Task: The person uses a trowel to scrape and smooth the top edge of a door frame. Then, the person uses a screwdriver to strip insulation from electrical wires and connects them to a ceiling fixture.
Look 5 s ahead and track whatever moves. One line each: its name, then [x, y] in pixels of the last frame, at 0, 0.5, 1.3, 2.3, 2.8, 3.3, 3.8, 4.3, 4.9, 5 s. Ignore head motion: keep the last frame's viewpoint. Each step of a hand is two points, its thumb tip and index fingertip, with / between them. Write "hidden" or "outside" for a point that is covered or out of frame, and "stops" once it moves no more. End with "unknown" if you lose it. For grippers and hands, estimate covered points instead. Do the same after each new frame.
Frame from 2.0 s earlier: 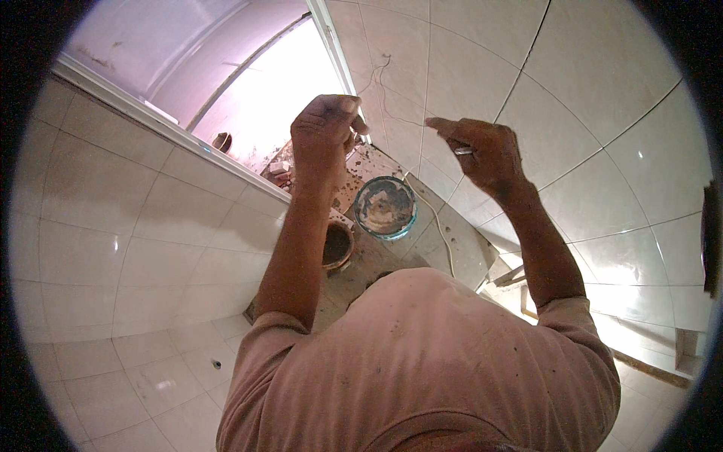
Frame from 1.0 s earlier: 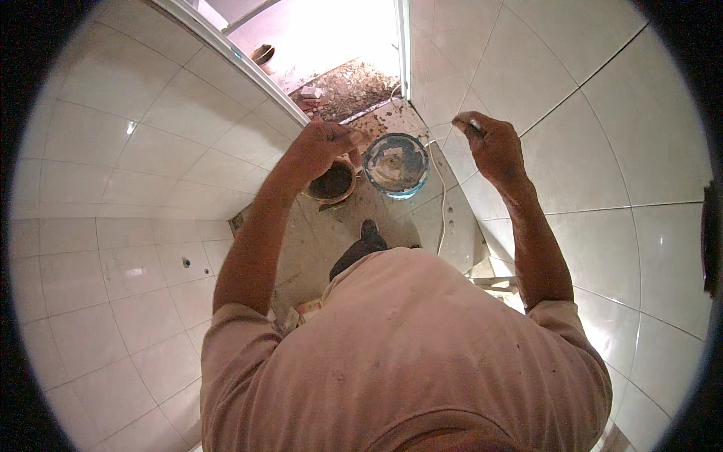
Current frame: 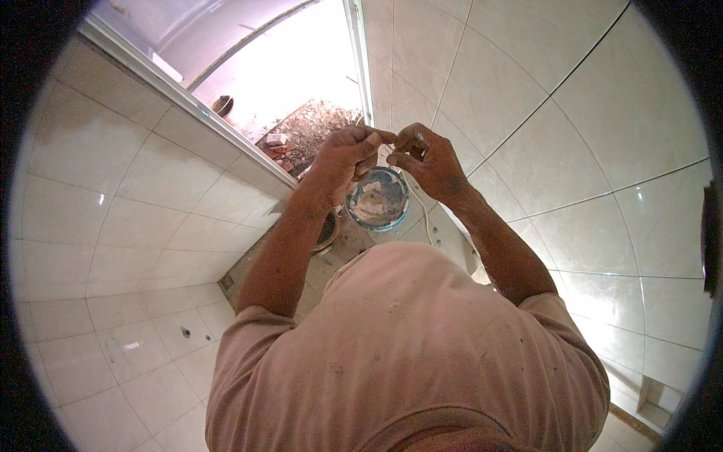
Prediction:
green-handled screwdriver: [416, 147] [410, 163] [417, 163] [413, 181] [410, 193] [418, 192] hidden hidden [440, 165] [446, 160]
thin wire: [390, 148] [381, 145] [364, 161] [355, 178] [362, 200] [363, 170] [377, 164] [390, 139] [398, 146] [390, 145]
left hand: [380, 136]/[391, 141] [372, 136]/[378, 142] [333, 145]/[335, 139] [310, 180]/[314, 179] [345, 219]/[344, 218] [329, 174]/[344, 178] [376, 162]/[381, 160] [367, 120]/[383, 124] [394, 146]/[394, 153] [377, 134]/[385, 149]
right hand: [394, 156]/[399, 146] [390, 161]/[387, 156] [394, 173]/[387, 175] [396, 171]/[392, 175] [383, 178]/[377, 179] [385, 173]/[378, 162] [389, 180]/[377, 172] [402, 161]/[393, 152] [406, 144]/[410, 138] [397, 146]/[402, 137]

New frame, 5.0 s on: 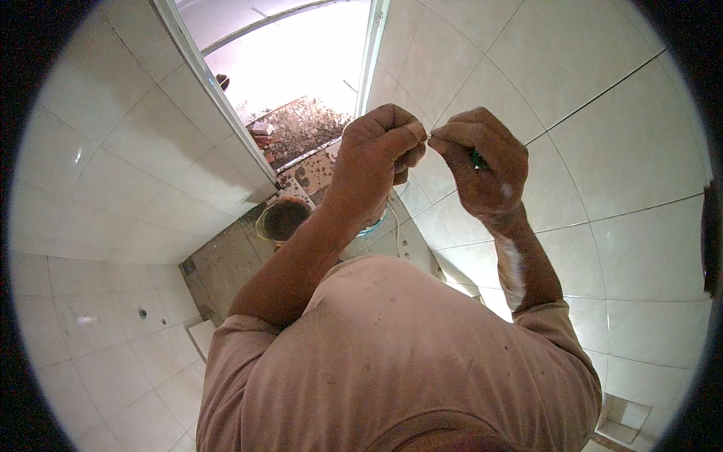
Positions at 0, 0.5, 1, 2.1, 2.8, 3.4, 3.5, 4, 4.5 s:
green-handled screwdriver: [477, 159] [457, 156] [431, 160] [380, 183] [396, 89] [396, 125] [386, 119] [413, 55] outside
thin wire: [428, 137] [413, 144] [396, 129] [333, 183] hidden hidden hidden hidden hidden
left hand: [419, 124]/[419, 140] [409, 152]/[403, 148] [388, 122]/[383, 129] [296, 143]/[302, 152] [245, 160]/[248, 159] [313, 158]/[323, 157] [336, 134]/[346, 138] [386, 16]/[394, 16] outside
right hand: [435, 139]/[442, 131] [418, 136]/[417, 152] [402, 137]/[407, 135] [352, 185]/[352, 187] [357, 99]/[359, 102] [386, 123]/[381, 118] [386, 120]/[378, 114] [383, 21]/[385, 24] outside

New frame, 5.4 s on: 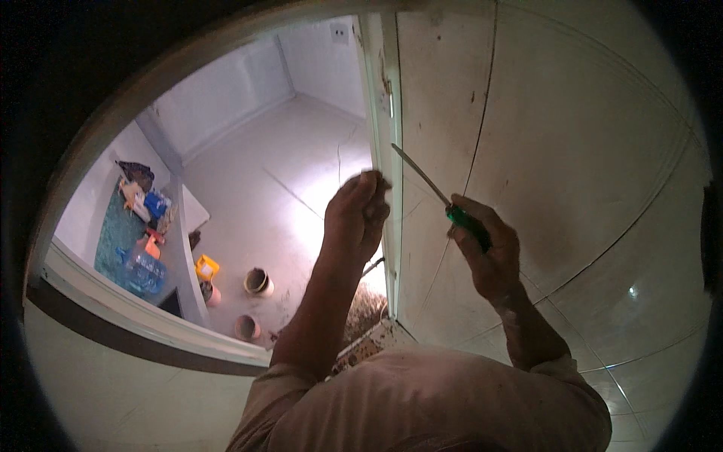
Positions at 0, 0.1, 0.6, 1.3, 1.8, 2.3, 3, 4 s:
green-handled screwdriver: [445, 203] [442, 204] [451, 200] [478, 121] [470, 50] [469, 33] stops
thin wire: [404, 210] [402, 208] [411, 198] [429, 142] [431, 137] [434, 154] [423, 147] [431, 156]
left hand: [365, 177]/[377, 181] [365, 156]/[379, 163] [372, 143]/[387, 151] [397, 55]/[414, 65] [396, 9]/[405, 9] [395, 5]/[401, 6] [394, 2]/outside [395, 2]/[389, 2]
right hand: [457, 230]/[459, 196] [458, 226]/[456, 196] [466, 221]/[463, 194] [492, 142]/[493, 125] [481, 63]/[482, 42] [488, 42]/[488, 29] [488, 38]/[486, 28] [481, 51]/[486, 47]

